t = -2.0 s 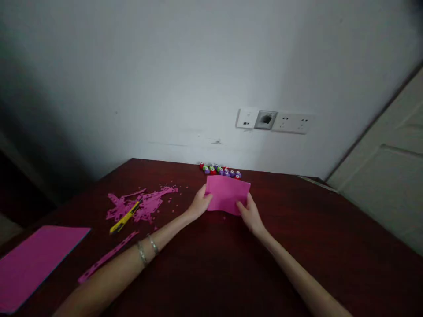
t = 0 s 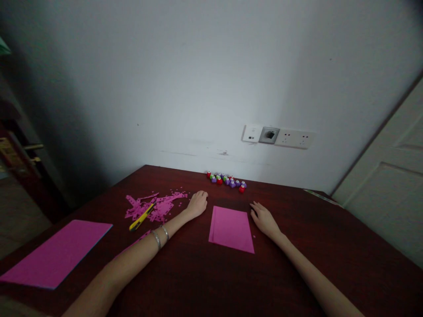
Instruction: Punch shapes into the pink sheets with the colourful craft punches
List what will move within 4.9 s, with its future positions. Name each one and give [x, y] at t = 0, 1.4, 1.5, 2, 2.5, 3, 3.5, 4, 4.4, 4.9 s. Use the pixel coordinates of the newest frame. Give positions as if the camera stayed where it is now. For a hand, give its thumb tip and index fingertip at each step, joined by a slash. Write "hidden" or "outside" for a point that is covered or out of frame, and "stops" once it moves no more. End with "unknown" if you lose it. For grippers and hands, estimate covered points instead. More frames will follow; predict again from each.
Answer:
purple craft punch: [213, 180] [213, 180] [213, 180] [213, 180] [214, 179] [215, 179] [221, 176] [224, 191] [227, 200] [233, 213]
left hand: [204, 201]/[208, 199] [211, 187]/[209, 184] [212, 183]/[209, 180] [215, 182]/[211, 179] unknown

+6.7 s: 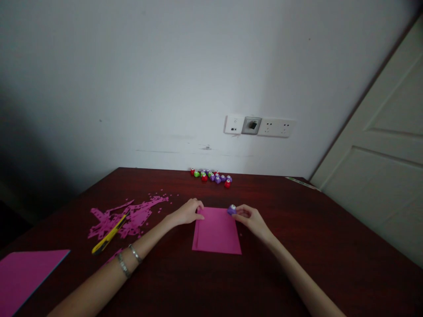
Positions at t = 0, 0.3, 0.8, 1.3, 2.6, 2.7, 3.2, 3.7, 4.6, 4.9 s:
left hand: [204, 219]/[203, 211] [204, 219]/[203, 212] [204, 218]/[204, 208] [205, 207]/[205, 209] stops

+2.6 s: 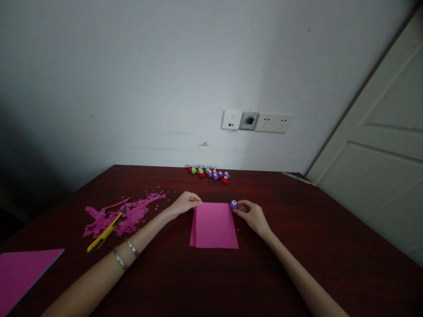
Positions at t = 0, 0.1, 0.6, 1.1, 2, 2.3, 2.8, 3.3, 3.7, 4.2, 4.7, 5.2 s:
purple craft punch: [233, 205] [233, 205] [233, 207] [232, 210] [232, 211] stops
left hand: [203, 203]/[203, 205] [204, 203]/[203, 205] [203, 204]/[203, 206] [203, 205]/[203, 207] [203, 205]/[203, 207] [204, 205]/[203, 207] [205, 207]/[204, 209] [206, 212]/[205, 207] [218, 221]/[215, 209] [220, 235]/[217, 214] [219, 220]/[217, 210] [228, 199]/[220, 209]
right hand: [234, 210]/[235, 205] [234, 210]/[235, 206] [234, 212]/[234, 207] [234, 214]/[232, 207] [235, 215]/[232, 207] [233, 216]/[230, 208] [232, 217]/[230, 211] [233, 217]/[229, 211] [234, 218]/[231, 209] [234, 218]/[231, 212] [234, 214]/[234, 210] [226, 204]/[238, 214]

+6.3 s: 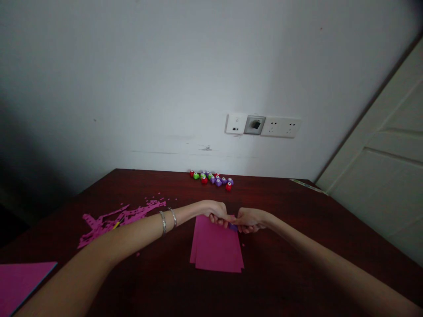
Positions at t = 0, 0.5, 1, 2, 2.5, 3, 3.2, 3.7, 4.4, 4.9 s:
purple craft punch: [233, 227] [233, 227] [233, 226] [233, 225] [235, 223] [245, 222] stops
left hand: [243, 223]/[225, 228] [241, 223]/[225, 225] [225, 241]/[222, 227] [225, 241]/[222, 229] [225, 240]/[222, 229] [225, 240]/[222, 229] [225, 240]/[222, 229] [225, 240]/[221, 228] [202, 205]/[201, 205] [192, 183]/[191, 181]
right hand: [225, 223]/[242, 232] [226, 221]/[242, 233] [229, 220]/[242, 231] [236, 231]/[233, 222] [238, 230]/[236, 223] [247, 226]/[245, 220] [248, 226]/[245, 220] [250, 227]/[248, 215] [255, 241]/[259, 247] [242, 254]/[238, 259]

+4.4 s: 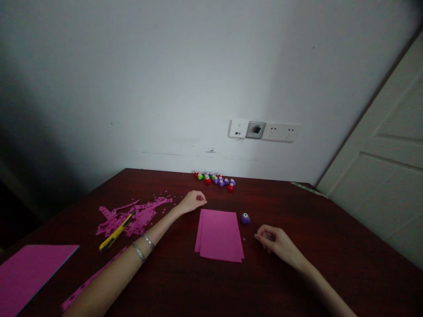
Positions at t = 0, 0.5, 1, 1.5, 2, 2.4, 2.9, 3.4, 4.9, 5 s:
green craft punch: [200, 177] [200, 177] [200, 177] [201, 176] [203, 175] [206, 174] [222, 221] [228, 242] [233, 250] [232, 250]
left hand: [206, 202]/[205, 202] [196, 182]/[196, 181] [200, 178]/[198, 177] [202, 178]/[199, 178] unknown
right hand: [255, 234]/[258, 241] [242, 244]/[238, 249] [245, 241]/[242, 247] [246, 240]/[243, 247] [246, 239]/[243, 246] [247, 237]/[245, 242] [248, 236]/[244, 238] [233, 244]/[230, 231] [234, 255]/[234, 248] [234, 255]/[233, 248]

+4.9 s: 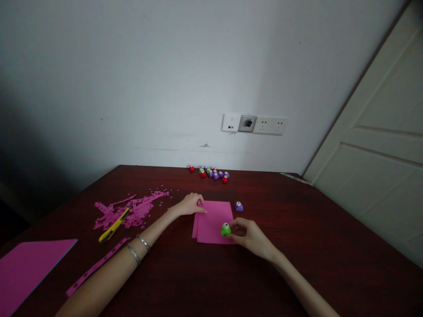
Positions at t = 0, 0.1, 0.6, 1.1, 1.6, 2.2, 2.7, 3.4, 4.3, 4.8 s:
pink paper sheet: [215, 222] [215, 222] [216, 223] [214, 223] [213, 226] [214, 228] [215, 228] [215, 229] [215, 233] [215, 236]
green craft punch: [226, 230] [226, 230] [226, 230] [238, 214] [236, 215] [235, 216] [234, 218] [234, 219] [231, 222] [231, 224]
left hand: [207, 213]/[203, 205] [207, 214]/[203, 205] [207, 210]/[206, 203] [204, 204]/[203, 204] [203, 206]/[203, 207] [204, 207]/[204, 208] [205, 207]/[205, 208] [205, 208]/[205, 209] [206, 211]/[205, 212] [207, 214]/[206, 215]
right hand: [228, 237]/[228, 232] [227, 237]/[227, 232] [227, 237]/[227, 232] [239, 220]/[239, 214] [237, 221]/[238, 216] [236, 222]/[238, 217] [235, 223]/[236, 217] [235, 223]/[234, 217] [233, 226]/[230, 220] [232, 229]/[229, 224]

